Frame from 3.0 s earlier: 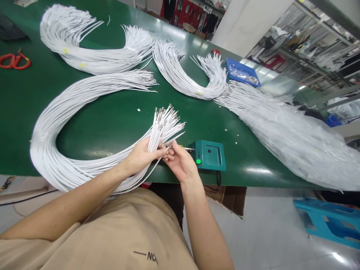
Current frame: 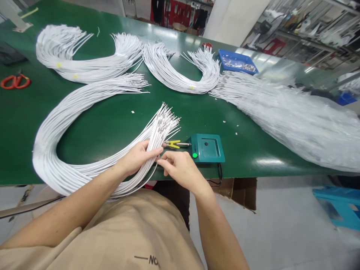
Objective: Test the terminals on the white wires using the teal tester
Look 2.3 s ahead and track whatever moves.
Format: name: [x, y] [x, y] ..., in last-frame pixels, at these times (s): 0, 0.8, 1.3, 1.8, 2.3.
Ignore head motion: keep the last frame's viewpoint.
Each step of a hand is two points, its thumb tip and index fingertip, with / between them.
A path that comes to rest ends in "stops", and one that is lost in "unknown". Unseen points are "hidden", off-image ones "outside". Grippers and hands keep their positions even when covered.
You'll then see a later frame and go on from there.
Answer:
single white wire with terminal: [153, 173] [154, 189] stops
single white wire with terminal: hidden hidden [159, 175] [152, 173] [154, 170]
left hand: [163, 149]/[166, 146] [161, 145]/[163, 146] [168, 167]/[156, 166] [163, 155]/[156, 158] [163, 154]/[157, 156]
right hand: [158, 160]/[161, 170] [174, 137]/[175, 141] [163, 154]/[166, 159] [168, 145]/[164, 150] [166, 144]/[162, 147]

